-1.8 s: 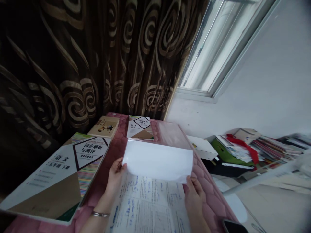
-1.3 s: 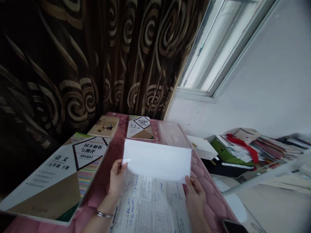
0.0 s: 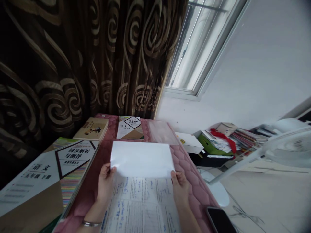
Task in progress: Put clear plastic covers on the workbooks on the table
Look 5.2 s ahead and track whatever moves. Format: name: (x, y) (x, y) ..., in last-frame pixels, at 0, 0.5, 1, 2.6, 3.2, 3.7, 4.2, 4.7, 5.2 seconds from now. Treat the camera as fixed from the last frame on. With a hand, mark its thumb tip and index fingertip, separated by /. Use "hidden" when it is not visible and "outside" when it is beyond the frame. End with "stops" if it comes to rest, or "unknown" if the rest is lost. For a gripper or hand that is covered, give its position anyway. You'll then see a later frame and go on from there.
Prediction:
blue and white math workbook with clear plastic cover: (142, 184) (143, 184) (143, 184) (135, 190) (137, 190) (135, 188) (134, 184) (132, 185) (137, 186)
left hand: (117, 168)/(114, 166) (117, 168)/(114, 166) (117, 168)/(114, 167) (144, 232)/(150, 216) (136, 175)/(133, 163) (124, 170)/(117, 160) (134, 156)/(131, 148) (131, 156)/(129, 147) (143, 154)/(144, 149)
right hand: (172, 170)/(173, 177) (171, 170)/(171, 175) (172, 170)/(171, 176) (163, 167)/(159, 162) (158, 166)/(157, 160) (146, 170)/(151, 161) (146, 170)/(150, 161) (135, 153)/(139, 148) (147, 155)/(151, 149)

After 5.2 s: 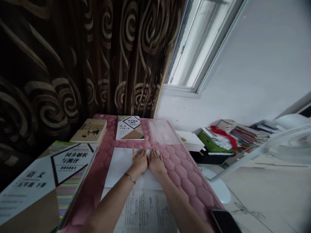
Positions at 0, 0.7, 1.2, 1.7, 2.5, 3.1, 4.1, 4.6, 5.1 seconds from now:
left hand: (143, 156)/(144, 150) (122, 156)/(122, 149) (118, 160)/(117, 153) (114, 175)/(112, 167) (113, 176)/(113, 168) unknown
right hand: (147, 156)/(151, 150) (130, 155)/(134, 149) (150, 155)/(155, 150) (117, 159)/(124, 155) (112, 157)/(118, 158) (131, 168)/(130, 161) (158, 149)/(163, 151) (159, 158)/(163, 159) (160, 156)/(162, 151)

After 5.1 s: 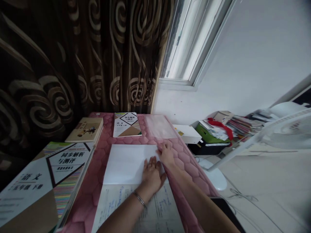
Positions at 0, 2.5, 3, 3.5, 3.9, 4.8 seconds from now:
blue and white math workbook with clear plastic cover: (135, 184) (145, 182) (148, 185) (129, 187) (126, 184) (128, 183)
left hand: (166, 174)/(160, 161) (89, 194)/(103, 186) (104, 180)/(106, 175) (105, 178)/(108, 180) (104, 181)/(106, 179) (103, 199)/(106, 184)
right hand: (158, 151)/(159, 145) (176, 161)/(182, 164) (185, 176)/(190, 180) (151, 176)/(141, 169) (124, 210)/(122, 188) (107, 163)/(109, 154)

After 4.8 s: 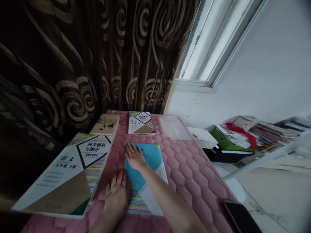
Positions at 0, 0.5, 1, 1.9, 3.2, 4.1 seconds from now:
blue and white math workbook with clear plastic cover: (145, 175) (145, 175) (145, 175) (145, 175) (144, 175) (144, 165)
left hand: (122, 185)/(124, 173) (124, 183)/(125, 171) (124, 183)/(125, 171) (130, 150)/(128, 143) (123, 179)/(122, 173) (162, 170)/(161, 167)
right hand: (125, 155)/(126, 148) (158, 195)/(159, 179) (142, 160)/(146, 151) (150, 152)/(154, 145) (153, 196)/(154, 180) (164, 152)/(152, 152)

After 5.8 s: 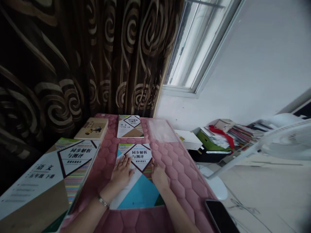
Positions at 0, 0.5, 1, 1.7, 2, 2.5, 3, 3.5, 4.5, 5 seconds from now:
blue and white math workbook with clear plastic cover: (137, 173) (137, 173) (137, 173) (136, 173) (137, 170) (135, 163) stops
left hand: (132, 167)/(131, 156) (128, 169)/(128, 158) (127, 169)/(128, 158) (116, 169)/(119, 164) (116, 168)/(117, 162) (117, 166)/(121, 163) (114, 175)/(116, 169) (113, 187)/(114, 179) (117, 193)/(120, 192) (113, 192)/(116, 192)
right hand: (154, 165)/(153, 168) (128, 183)/(131, 169) (130, 167)/(132, 157) (154, 171)/(153, 166) (153, 170)/(151, 168) (152, 165)/(151, 162) (158, 176)/(155, 177) (157, 188)/(155, 182) (147, 195)/(146, 193) (159, 194)/(155, 193)

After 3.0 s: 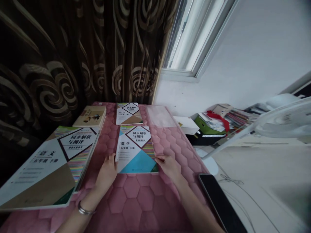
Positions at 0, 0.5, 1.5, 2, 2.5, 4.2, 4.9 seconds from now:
blue and white math workbook with clear plastic cover: (136, 148) (136, 149) (135, 149) (135, 149) (135, 149) (130, 159) (136, 145)
left hand: (115, 158)/(116, 153) (114, 168)/(115, 162) (118, 173)/(121, 172) (115, 173)/(118, 172) (129, 177)/(131, 173) (105, 154)/(104, 149) (121, 156)/(121, 151)
right hand: (156, 157)/(153, 158) (155, 167)/(153, 162) (146, 173)/(145, 172) (157, 172)/(154, 171) (141, 175)/(141, 172) (147, 136)/(149, 138) (162, 147)/(162, 151)

